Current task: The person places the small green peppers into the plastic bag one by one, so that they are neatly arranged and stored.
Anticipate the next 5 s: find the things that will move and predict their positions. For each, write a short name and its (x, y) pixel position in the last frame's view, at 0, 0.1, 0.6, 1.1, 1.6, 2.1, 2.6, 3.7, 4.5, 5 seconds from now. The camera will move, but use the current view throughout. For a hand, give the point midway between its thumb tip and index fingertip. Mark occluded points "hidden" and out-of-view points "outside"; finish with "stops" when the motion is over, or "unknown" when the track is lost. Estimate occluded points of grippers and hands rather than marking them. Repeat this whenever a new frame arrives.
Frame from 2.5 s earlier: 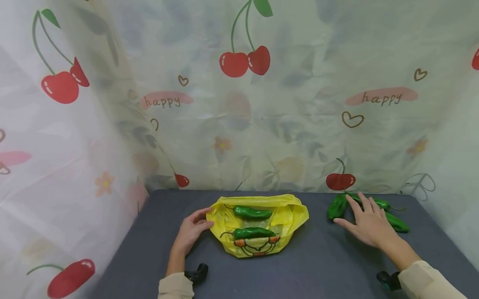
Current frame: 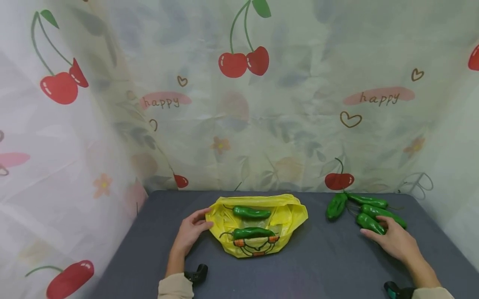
plump green pepper: (370, 223) (371, 224) (370, 225) (371, 224) (372, 220) (367, 214) (360, 207) (338, 200) (325, 195) (312, 189)
right hand: (365, 219) (364, 220) (363, 221) (366, 220) (365, 214) (360, 207) (353, 203) (331, 196) (320, 192) (308, 186)

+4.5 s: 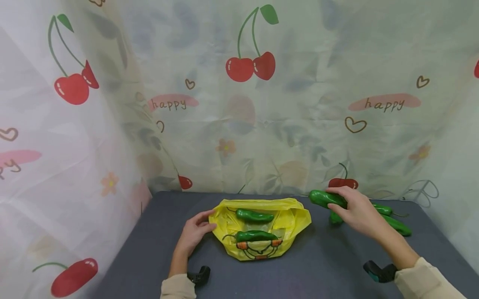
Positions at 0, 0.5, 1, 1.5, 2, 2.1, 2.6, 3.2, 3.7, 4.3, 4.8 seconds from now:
plump green pepper: (329, 199) (316, 193) (303, 192) (291, 188) (277, 197) (273, 199) (262, 203) (249, 215) (247, 218) stops
right hand: (324, 196) (311, 190) (299, 189) (288, 186) (274, 193) (271, 195) (261, 200) (248, 209) (244, 213) (244, 212) (242, 207)

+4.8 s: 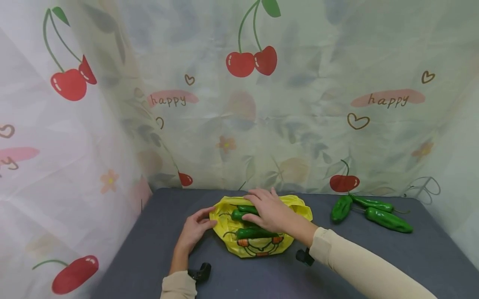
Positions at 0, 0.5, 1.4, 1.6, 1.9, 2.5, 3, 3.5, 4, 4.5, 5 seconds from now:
right hand: (243, 205) (251, 198) unknown

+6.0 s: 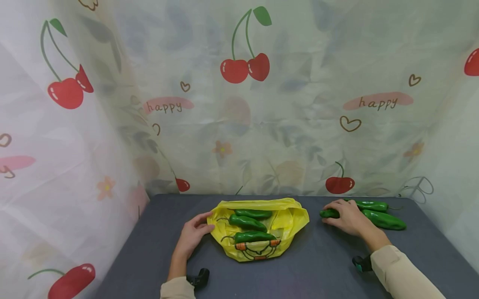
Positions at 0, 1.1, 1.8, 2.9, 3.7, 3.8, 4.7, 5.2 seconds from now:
short dark green pepper: (335, 213) (331, 204) (321, 196) (299, 196) (277, 202) (276, 202) (254, 200) (243, 208)
right hand: (319, 213) (318, 202) (311, 194) (291, 196) (275, 203) (273, 203) (253, 201) (244, 208)

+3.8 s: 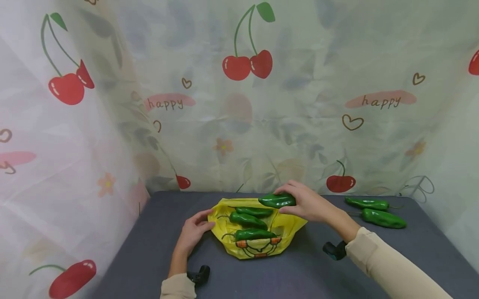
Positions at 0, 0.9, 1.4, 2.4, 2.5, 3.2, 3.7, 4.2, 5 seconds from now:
short dark green pepper: (278, 200) (255, 199) (245, 207) (251, 226) stops
right hand: (274, 201) (255, 199) (245, 206) (242, 212) (242, 212) (244, 205) (254, 204) (265, 201) (277, 200)

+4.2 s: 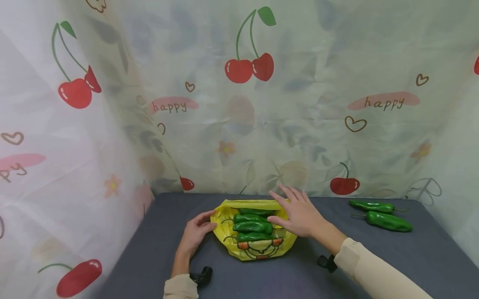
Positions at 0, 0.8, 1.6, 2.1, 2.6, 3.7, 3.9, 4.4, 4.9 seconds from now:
right hand: (268, 203) (279, 202) (290, 197) (299, 198) (308, 200) (333, 206) (337, 206) (349, 208) (363, 210)

